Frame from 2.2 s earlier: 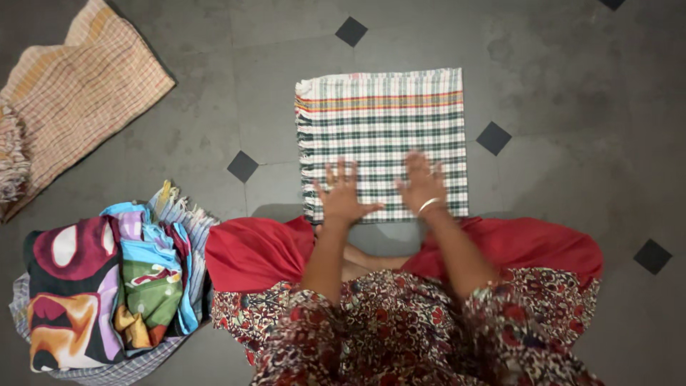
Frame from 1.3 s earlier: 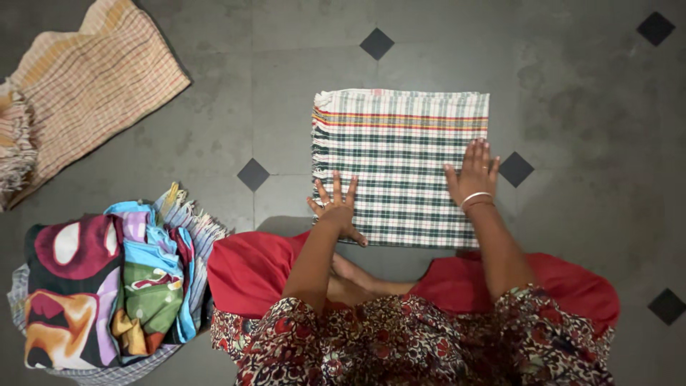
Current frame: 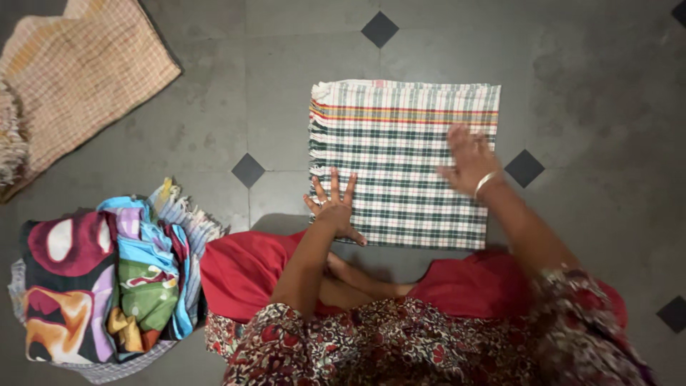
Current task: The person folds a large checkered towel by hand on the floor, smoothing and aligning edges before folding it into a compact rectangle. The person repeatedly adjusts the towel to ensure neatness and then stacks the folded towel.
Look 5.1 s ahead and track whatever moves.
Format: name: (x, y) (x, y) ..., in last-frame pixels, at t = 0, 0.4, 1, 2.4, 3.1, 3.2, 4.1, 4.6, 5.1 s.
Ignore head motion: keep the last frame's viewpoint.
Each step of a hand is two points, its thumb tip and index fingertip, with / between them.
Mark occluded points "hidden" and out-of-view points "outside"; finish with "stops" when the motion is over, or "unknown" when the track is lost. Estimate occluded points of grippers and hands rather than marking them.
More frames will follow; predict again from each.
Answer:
left hand: (365, 246)/(353, 173) (365, 243)/(354, 170) (365, 242)/(352, 170) (370, 236)/(358, 165) (370, 243)/(357, 168) (371, 244)/(357, 171) (334, 190)/(319, 163) (333, 187)/(322, 168) (342, 184)/(327, 165)
right hand: (436, 169)/(450, 129) (444, 184)/(449, 140) (423, 133)/(421, 104) (329, 113)/(317, 88) (447, 156)/(475, 134) (402, 179)/(423, 153) (344, 223)/(342, 195) (405, 190)/(419, 163) (419, 132)/(435, 102)

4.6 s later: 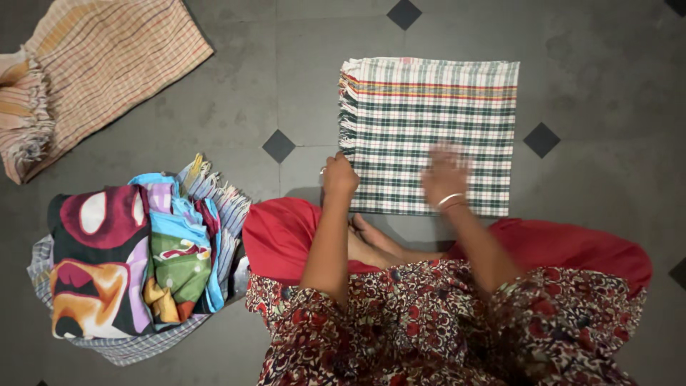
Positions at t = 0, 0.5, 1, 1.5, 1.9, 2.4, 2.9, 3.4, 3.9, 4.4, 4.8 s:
green and white checkered towel: (428, 137) (428, 137) (428, 137) (428, 137) (428, 137) (444, 147) (431, 214) (444, 134) (426, 111) (437, 145) (437, 145)
left hand: (351, 173)/(341, 155) (361, 170)/(346, 152) (356, 168)/(348, 151) (376, 201)/(360, 191) (381, 207)/(366, 192) (370, 192)/(360, 185) (329, 210)/(332, 201) (382, 75)/(342, 46) (412, 208)/(403, 173) (446, 203)/(449, 180) (391, 153)/(375, 127)
right hand: (421, 174)/(434, 149) (434, 118)/(449, 90) (363, 151)/(362, 125) (494, 157)/(523, 141) (388, 215)/(388, 186) (490, 193)/(521, 173) (533, 240)/(521, 233) (608, 115)/(595, 96) (438, 207)/(447, 171) (445, 210)/(478, 171) (443, 214)/(478, 173)

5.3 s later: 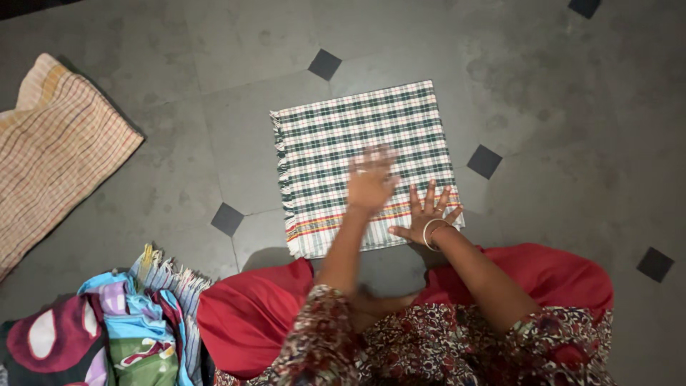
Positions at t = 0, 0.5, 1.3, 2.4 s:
left hand: (394, 175)/(386, 149) (398, 166)/(396, 136) (419, 135)/(404, 105) (445, 174)/(449, 145)

